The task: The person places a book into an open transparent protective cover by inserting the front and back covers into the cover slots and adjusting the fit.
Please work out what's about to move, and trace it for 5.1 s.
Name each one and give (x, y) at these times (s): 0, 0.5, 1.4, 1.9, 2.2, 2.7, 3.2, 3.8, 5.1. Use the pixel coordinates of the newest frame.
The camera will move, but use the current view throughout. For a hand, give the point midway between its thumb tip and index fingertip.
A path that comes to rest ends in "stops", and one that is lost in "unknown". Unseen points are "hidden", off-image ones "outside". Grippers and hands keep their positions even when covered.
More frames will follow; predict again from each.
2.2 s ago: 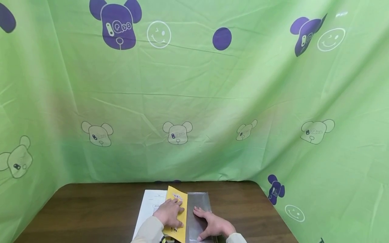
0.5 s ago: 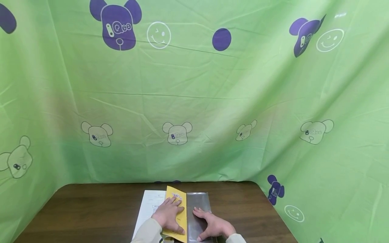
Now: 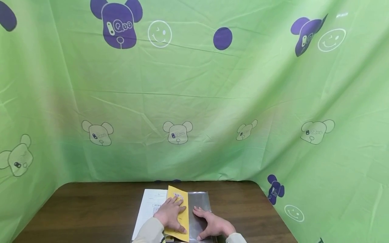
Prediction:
yellow paperback book: (166, 213) (166, 213) (167, 213) (169, 214) (169, 214) (172, 214) (172, 214) (173, 214) (176, 215)
transparent plastic book cover: (199, 213) (200, 212) (201, 212) (202, 212) (202, 212) (202, 210) (203, 210) (203, 209) (207, 207)

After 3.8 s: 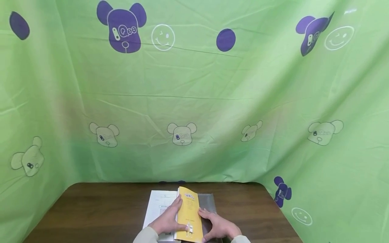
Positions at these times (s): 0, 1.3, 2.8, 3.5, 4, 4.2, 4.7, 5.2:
yellow paperback book: (177, 215) (181, 216) (184, 217) (187, 217) (189, 216) (188, 215) (186, 214) (183, 213)
transparent plastic book cover: (208, 211) (211, 209) (213, 208) (215, 212) (215, 211) (213, 210) (206, 206) (196, 208)
left hand: (189, 216) (199, 220) (193, 227) (195, 227) (194, 224) (193, 222) (189, 218) (192, 205)
right hand: (202, 227) (202, 227) (204, 224) (219, 217) (219, 211) (218, 207) (207, 199) (196, 197)

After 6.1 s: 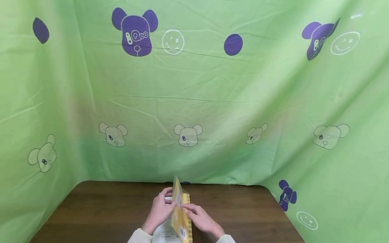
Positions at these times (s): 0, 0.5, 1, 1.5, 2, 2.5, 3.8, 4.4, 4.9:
yellow paperback book: (180, 216) (172, 217) (173, 218) (181, 218) (187, 218) (187, 218) (188, 215) (179, 206) (186, 197)
transparent plastic book cover: (180, 213) (172, 217) (173, 218) (181, 218) (187, 218) (187, 218) (188, 215) (179, 206) (186, 197)
left hand: (178, 198) (164, 211) (164, 219) (170, 219) (177, 221) (178, 222) (178, 222) (194, 218) (186, 212)
right hand: (186, 210) (183, 221) (184, 223) (191, 222) (199, 218) (208, 208) (205, 205) (200, 193) (195, 186)

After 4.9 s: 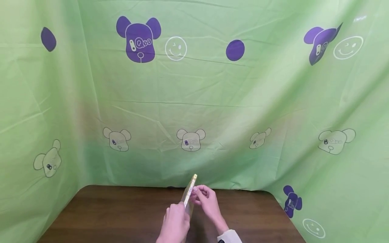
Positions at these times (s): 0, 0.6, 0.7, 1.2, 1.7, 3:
yellow paperback book: (188, 202) (188, 209) (189, 209) (190, 210) (190, 211) hidden
transparent plastic book cover: (188, 202) (188, 209) (189, 209) (190, 210) (190, 211) hidden
left hand: (189, 217) (190, 208) (191, 209) (187, 209) (180, 214) unknown
right hand: (197, 191) (196, 202) (196, 203) (205, 202) (208, 197) unknown

